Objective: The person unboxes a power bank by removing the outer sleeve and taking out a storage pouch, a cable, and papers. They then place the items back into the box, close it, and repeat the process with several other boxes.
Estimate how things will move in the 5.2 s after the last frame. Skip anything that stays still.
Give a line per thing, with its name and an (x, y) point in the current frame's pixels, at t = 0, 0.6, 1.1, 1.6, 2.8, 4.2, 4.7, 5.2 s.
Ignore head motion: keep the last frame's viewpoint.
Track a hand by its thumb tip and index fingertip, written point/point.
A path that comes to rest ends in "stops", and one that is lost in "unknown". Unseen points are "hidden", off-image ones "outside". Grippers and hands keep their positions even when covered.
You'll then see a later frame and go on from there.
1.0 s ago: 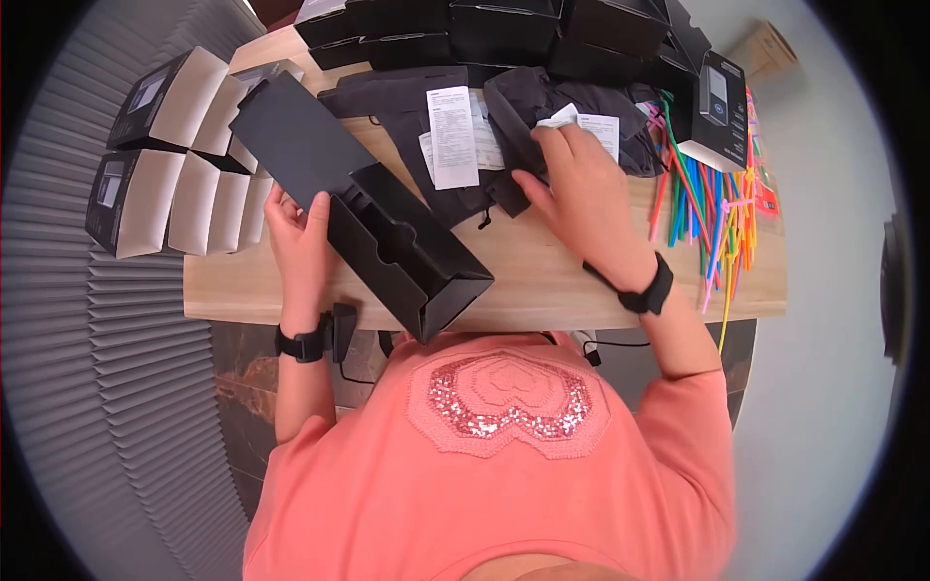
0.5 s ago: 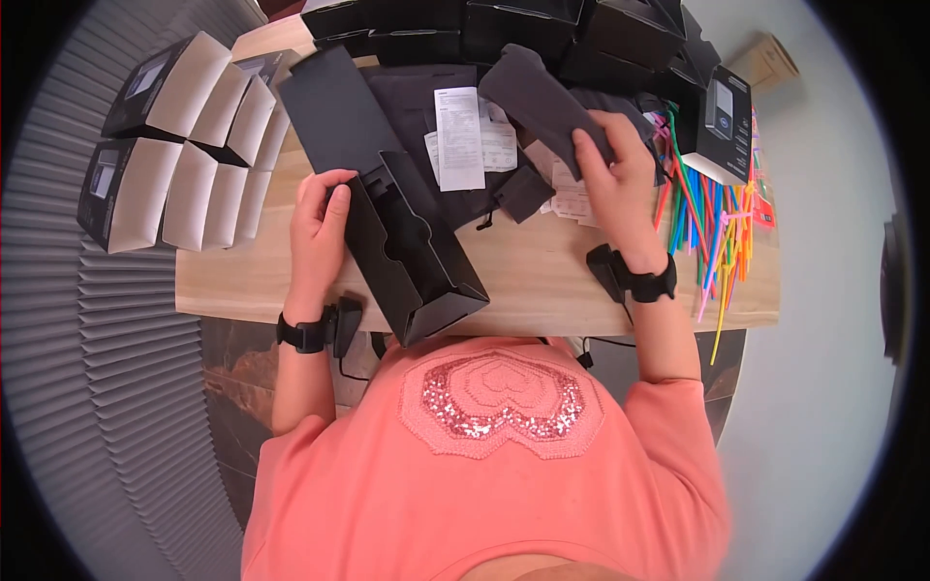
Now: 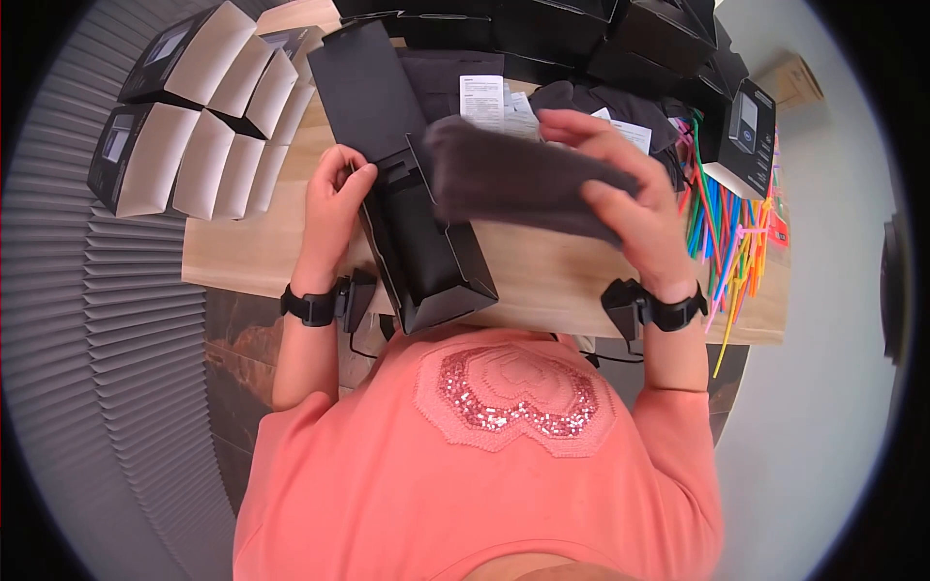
black cardboard box with hinged lid: (400, 177) (397, 146) (398, 162) (401, 176) stops
dark gray fabric storage pouch: (523, 180) (382, 213) (432, 194) (411, 213) (423, 257) (420, 236) stops
long white folded instruction leaflet: (482, 105) (482, 105) (482, 105) (482, 105) (482, 105) (482, 105) (488, 128) (449, 186)
left hand: (366, 168)/(363, 175) (406, 192)/(392, 173) (401, 170)/(374, 168) (387, 181)/(371, 172) (376, 182)/(369, 174) stops
right hand: (583, 193)/(567, 171) (420, 215)/(416, 199) (493, 196)/(485, 176) (469, 222)/(459, 194) (425, 228)/(425, 220) (483, 140)/(519, 135) (499, 112)/(510, 109) (484, 222)/(478, 209)

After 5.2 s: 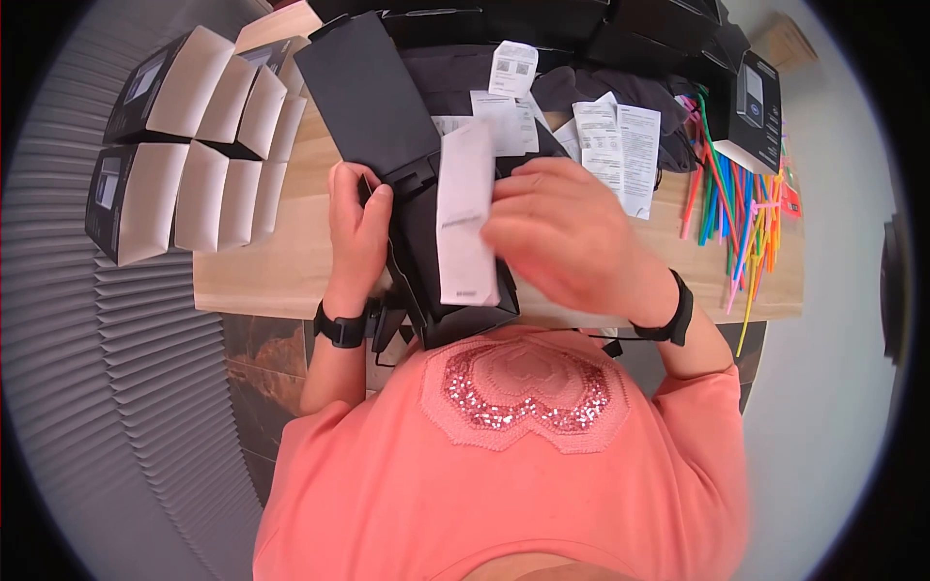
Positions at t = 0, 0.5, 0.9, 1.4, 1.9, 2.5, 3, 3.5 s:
long white folded instruction leaflet: (466, 214) (414, 274) (444, 237) (428, 245) (437, 247) (436, 231) stops
small white paper with QR codes: (513, 68) (513, 68) (513, 68) (513, 68) (513, 68) (518, 67) (492, 74) (432, 252)
left hand: (382, 190)/(373, 188) (381, 189)/(372, 187) (365, 194)/(370, 182) stops
right hand: (502, 234)/(496, 223) (471, 248)/(469, 239) (457, 220)/(451, 210) (469, 244)/(462, 235) (464, 246)/(475, 250) (528, 101)/(518, 78) (520, 91)/(508, 84) (473, 279)/(455, 268)

